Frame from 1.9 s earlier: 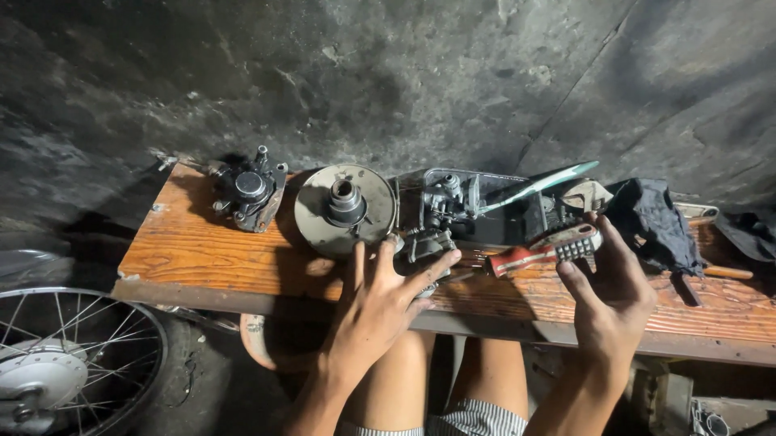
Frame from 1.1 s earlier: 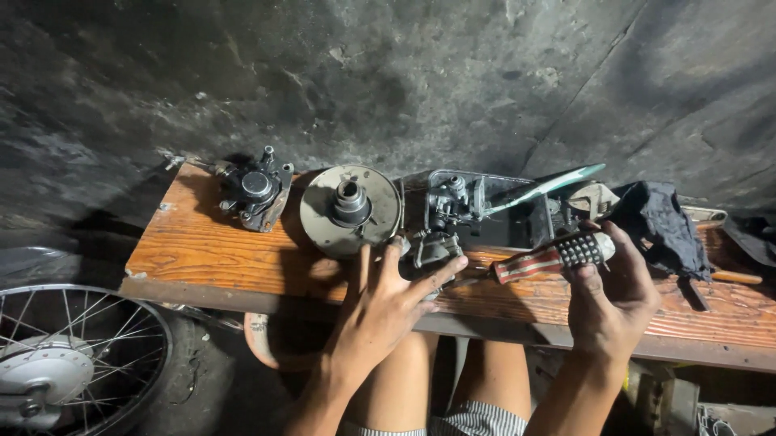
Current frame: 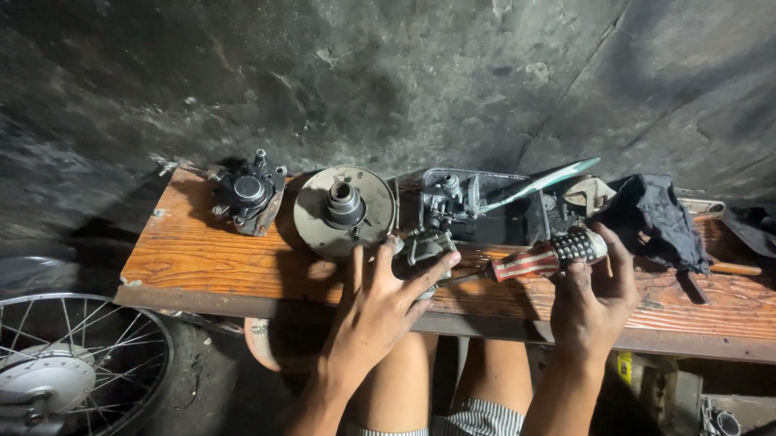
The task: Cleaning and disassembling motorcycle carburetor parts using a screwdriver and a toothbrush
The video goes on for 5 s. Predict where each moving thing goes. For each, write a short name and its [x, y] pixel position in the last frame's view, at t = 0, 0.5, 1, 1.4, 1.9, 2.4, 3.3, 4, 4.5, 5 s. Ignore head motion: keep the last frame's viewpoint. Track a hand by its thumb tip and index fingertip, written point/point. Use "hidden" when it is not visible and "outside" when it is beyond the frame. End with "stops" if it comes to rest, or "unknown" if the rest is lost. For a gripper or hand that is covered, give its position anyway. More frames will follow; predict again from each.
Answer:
screwdriver with stars-and-stripes handle: [530, 259] [530, 259] [574, 251] [550, 259] [558, 262] [559, 261] [556, 261] [555, 261] [549, 262] [547, 250]
silver carburetor with float bowl: [426, 253] [426, 254] [430, 270] [442, 282] [445, 281] [442, 281] [441, 280] [443, 279] [439, 276] [438, 274]
left hand: [426, 296]/[456, 253] [424, 292]/[457, 251] [402, 292]/[455, 290] [419, 306]/[470, 303] [412, 302]/[468, 302] [410, 298]/[465, 301] [413, 297]/[467, 301] [411, 300]/[468, 302] [398, 302]/[458, 297] [412, 294]/[460, 293]
right hand: [579, 264]/[596, 226] [577, 264]/[597, 223] [633, 271]/[659, 253] [604, 275]/[634, 249] [613, 276]/[641, 254] [614, 276]/[640, 252] [609, 274]/[636, 249] [625, 271]/[659, 242] [626, 278]/[631, 270] [624, 273]/[633, 268]

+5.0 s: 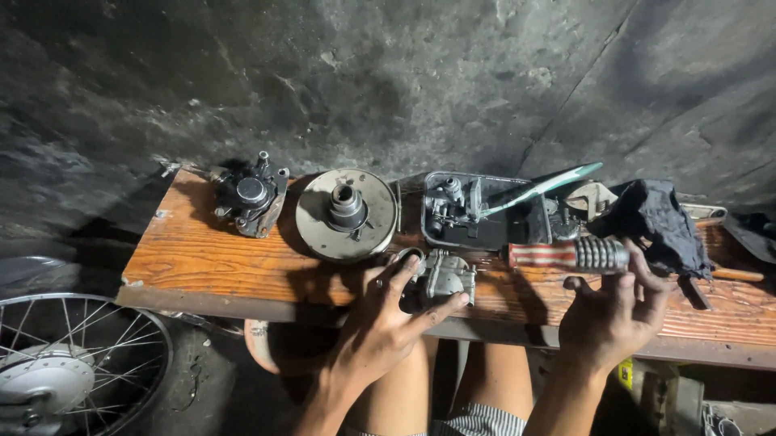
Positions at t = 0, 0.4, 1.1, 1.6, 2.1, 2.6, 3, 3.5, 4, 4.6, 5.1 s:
screwdriver with stars-and-stripes handle: [548, 256] [541, 253] [541, 248] [542, 250] [545, 248] [540, 251] [537, 246] [535, 253] [532, 254] [530, 253] [537, 258]
right hand: [626, 279]/[635, 274] [603, 278]/[622, 269] [591, 268]/[620, 240] [585, 271]/[619, 247] [587, 264]/[621, 253] [591, 265]/[622, 266] [576, 266]/[623, 265] [578, 277]/[623, 264] [588, 274]/[616, 256] [593, 276]/[620, 247] [613, 269]/[621, 277]

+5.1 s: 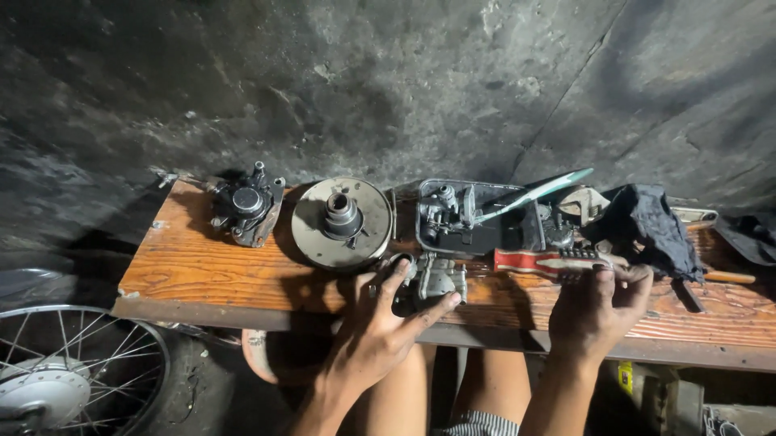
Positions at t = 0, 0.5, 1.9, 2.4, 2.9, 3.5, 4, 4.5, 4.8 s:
silver carburetor with float bowl: [430, 280] [432, 281] [441, 292] [432, 284] [434, 286] [435, 285] [437, 287] [431, 283] [431, 281]
left hand: [408, 305]/[453, 297] [409, 305]/[455, 299] [395, 315]/[464, 314] [405, 312]/[451, 304] [410, 307]/[456, 306] [405, 308]/[456, 306] [398, 310]/[457, 309] [409, 307]/[454, 302] [412, 305]/[452, 300]
right hand: [606, 273]/[616, 282] [619, 266]/[590, 265] [606, 258]/[593, 245] [600, 270]/[577, 243] [566, 289]/[580, 268] [576, 264]/[588, 255] [618, 271]/[606, 239] [604, 278]/[609, 240] [612, 276]/[582, 248]

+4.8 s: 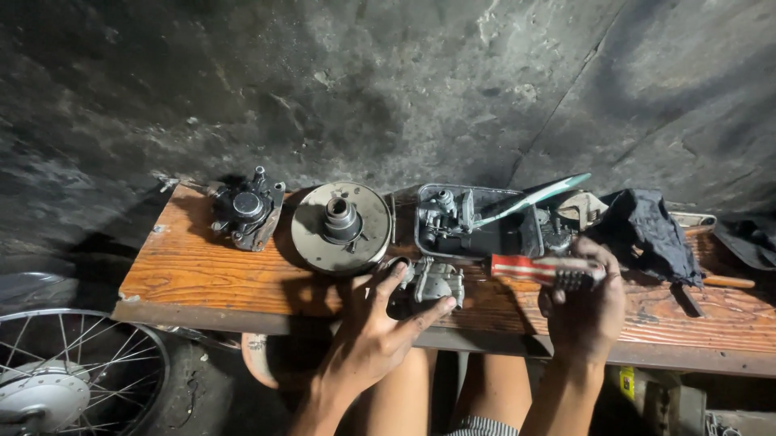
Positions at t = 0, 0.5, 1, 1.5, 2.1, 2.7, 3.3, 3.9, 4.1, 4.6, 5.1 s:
screwdriver with stars-and-stripes handle: [529, 269] [522, 259] [541, 264] [558, 273] [534, 281] [531, 278] [529, 277] [529, 279] [531, 279] [709, 269] [657, 210]
silver carburetor with float bowl: [428, 285] [425, 282] [419, 283] [299, 218] [291, 160] [305, 157] [320, 158] [325, 160] stops
left hand: [410, 308]/[449, 303] [414, 311]/[441, 297] [407, 314]/[432, 292] [324, 257]/[262, 207] [326, 179]/[262, 148] [342, 172]/[285, 140] [354, 181]/[274, 136] [362, 184]/[277, 140] [363, 182]/[293, 158] [462, 246]/[457, 241] [459, 262]/[452, 254]
right hand: [609, 278]/[579, 250] [600, 259]/[578, 242] [588, 275]/[596, 250] [605, 284]/[613, 266] [578, 291]/[585, 270] [575, 289]/[583, 271] [574, 289]/[580, 269] [571, 289]/[578, 269] [573, 292]/[581, 272] outside [703, 208]/[705, 200]

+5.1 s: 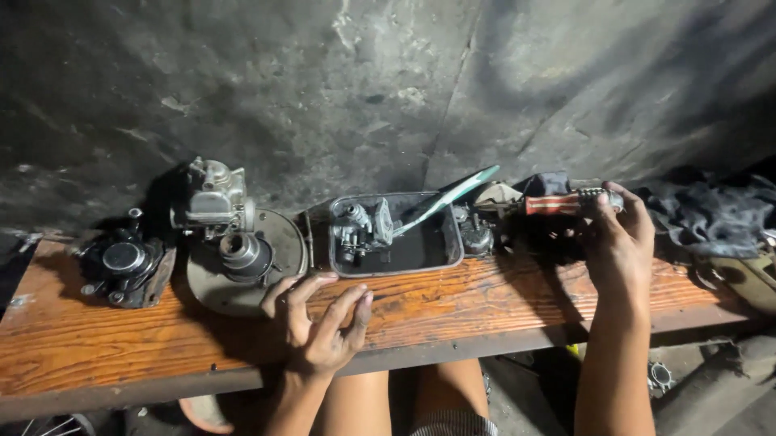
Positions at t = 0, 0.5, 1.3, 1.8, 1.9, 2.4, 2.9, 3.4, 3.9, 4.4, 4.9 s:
screwdriver with stars-and-stripes handle: [560, 205] [536, 218] [525, 189] stops
green and white toothbrush: [445, 200] [445, 200] [441, 202] [445, 199] [447, 200] [453, 207] [455, 210] [427, 221] [434, 213] [424, 220] [424, 217]
grey carburetor body with flange: [361, 229] [361, 229] [368, 230] [368, 235] [367, 235] [370, 240] [372, 244] [377, 243] [377, 243] [378, 243] [377, 250]
left hand: [366, 298]/[360, 288] [349, 308]/[348, 297] [372, 202]/[373, 192] [346, 224]/[363, 196] [349, 227]/[365, 203] [354, 225]/[365, 210] [342, 231]/[361, 203] [357, 229]/[366, 206] [351, 231]/[364, 205] [350, 233]/[365, 205] [345, 232]/[369, 191]
right hand: [602, 194]/[604, 185] [569, 217]/[580, 199] [462, 201]/[458, 197] [465, 188]/[468, 195] [467, 193]/[472, 198] [471, 194]/[481, 199] [463, 207]/[462, 186] [427, 226]/[456, 209] [437, 219]/[467, 208] [423, 226]/[453, 214] [427, 221]/[441, 200]

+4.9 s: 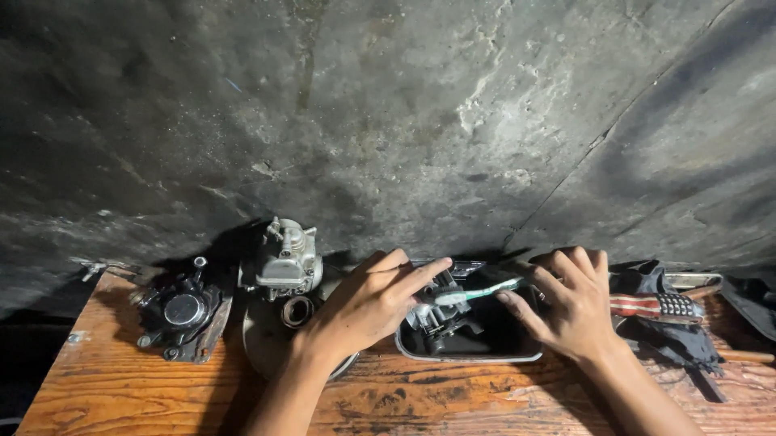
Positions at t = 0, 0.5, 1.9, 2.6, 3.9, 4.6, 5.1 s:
green and white toothbrush: [497, 288] [500, 292] [515, 291] [518, 296] [533, 265] [535, 282] [524, 291]
grey carburetor body with flange: [436, 312] [441, 312] [448, 318] [448, 317] [455, 315] [442, 296] [437, 293]
left hand: [411, 298]/[446, 261] [403, 297]/[451, 252] [434, 337]/[462, 266] [431, 333]/[462, 273] [467, 344]/[481, 255] [452, 335]/[444, 242] [443, 327]/[443, 245]
right hand: [502, 296]/[519, 273] [503, 299]/[522, 274] [515, 297]/[553, 296] [523, 305]/[557, 290] [538, 265]/[565, 258] [546, 280]/[582, 283] [526, 295]/[566, 291]

